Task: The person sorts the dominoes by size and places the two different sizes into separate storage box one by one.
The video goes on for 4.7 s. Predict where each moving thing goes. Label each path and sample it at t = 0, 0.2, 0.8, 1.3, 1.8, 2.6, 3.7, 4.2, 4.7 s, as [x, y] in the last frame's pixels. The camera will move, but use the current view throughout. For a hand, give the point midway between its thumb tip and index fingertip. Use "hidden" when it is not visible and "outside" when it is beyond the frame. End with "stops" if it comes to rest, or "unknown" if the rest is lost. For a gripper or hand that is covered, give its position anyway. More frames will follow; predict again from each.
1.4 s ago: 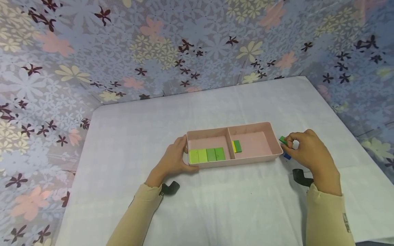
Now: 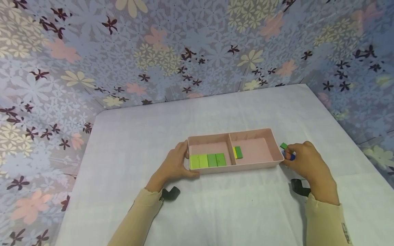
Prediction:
light blue domino: [284, 154] [284, 153] [285, 152] [288, 146] [287, 143] [282, 140] [264, 141] [259, 142] [257, 144]
right hand: [290, 160] [290, 161] [292, 159] [297, 153] [296, 150] [292, 148] [276, 147] [271, 148] [268, 149]

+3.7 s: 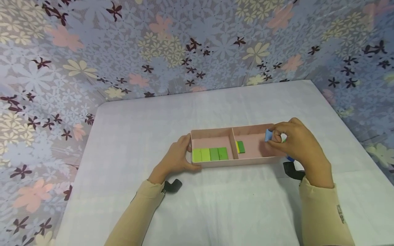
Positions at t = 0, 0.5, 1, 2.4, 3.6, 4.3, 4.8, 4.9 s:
light blue domino: [268, 135] [263, 137] [261, 139] [249, 145] [246, 146] stops
right hand: [280, 142] [275, 142] [272, 144] [260, 148] [257, 150] stops

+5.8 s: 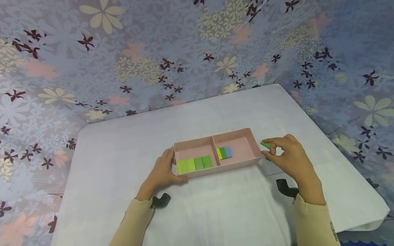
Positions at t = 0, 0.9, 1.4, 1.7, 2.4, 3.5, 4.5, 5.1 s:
dark blue domino: [272, 152] [270, 155] [270, 155] [271, 154] [271, 155] [271, 143] [261, 139] [248, 142]
right hand: [269, 153] [279, 162] [280, 161] [279, 160] [280, 161] [280, 150] [271, 146] [260, 147]

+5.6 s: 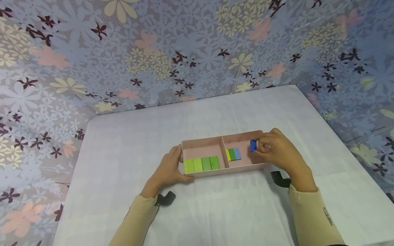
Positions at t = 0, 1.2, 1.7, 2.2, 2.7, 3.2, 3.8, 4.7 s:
dark blue domino: [253, 146] [244, 151] stops
right hand: [266, 152] [256, 154] [255, 154] [254, 156] [253, 156] [254, 153] [266, 147] [285, 146]

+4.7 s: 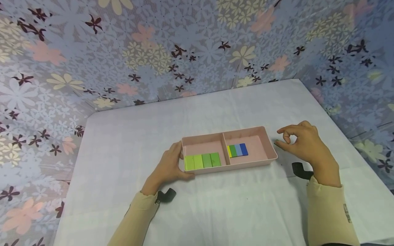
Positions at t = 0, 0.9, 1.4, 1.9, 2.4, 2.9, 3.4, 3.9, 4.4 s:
green domino: hidden [280, 144] [278, 143] [279, 144] [279, 144] [280, 143] [280, 138] [278, 137] [278, 135]
right hand: [287, 144] [295, 148] [288, 147] [289, 148] [290, 148] [288, 150] [287, 146] stops

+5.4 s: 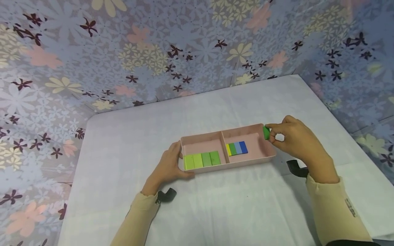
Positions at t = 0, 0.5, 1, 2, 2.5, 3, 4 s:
green domino: [266, 133] [257, 138] [251, 142] [248, 146] stops
right hand: [276, 142] [268, 145] [264, 148] [258, 151] stops

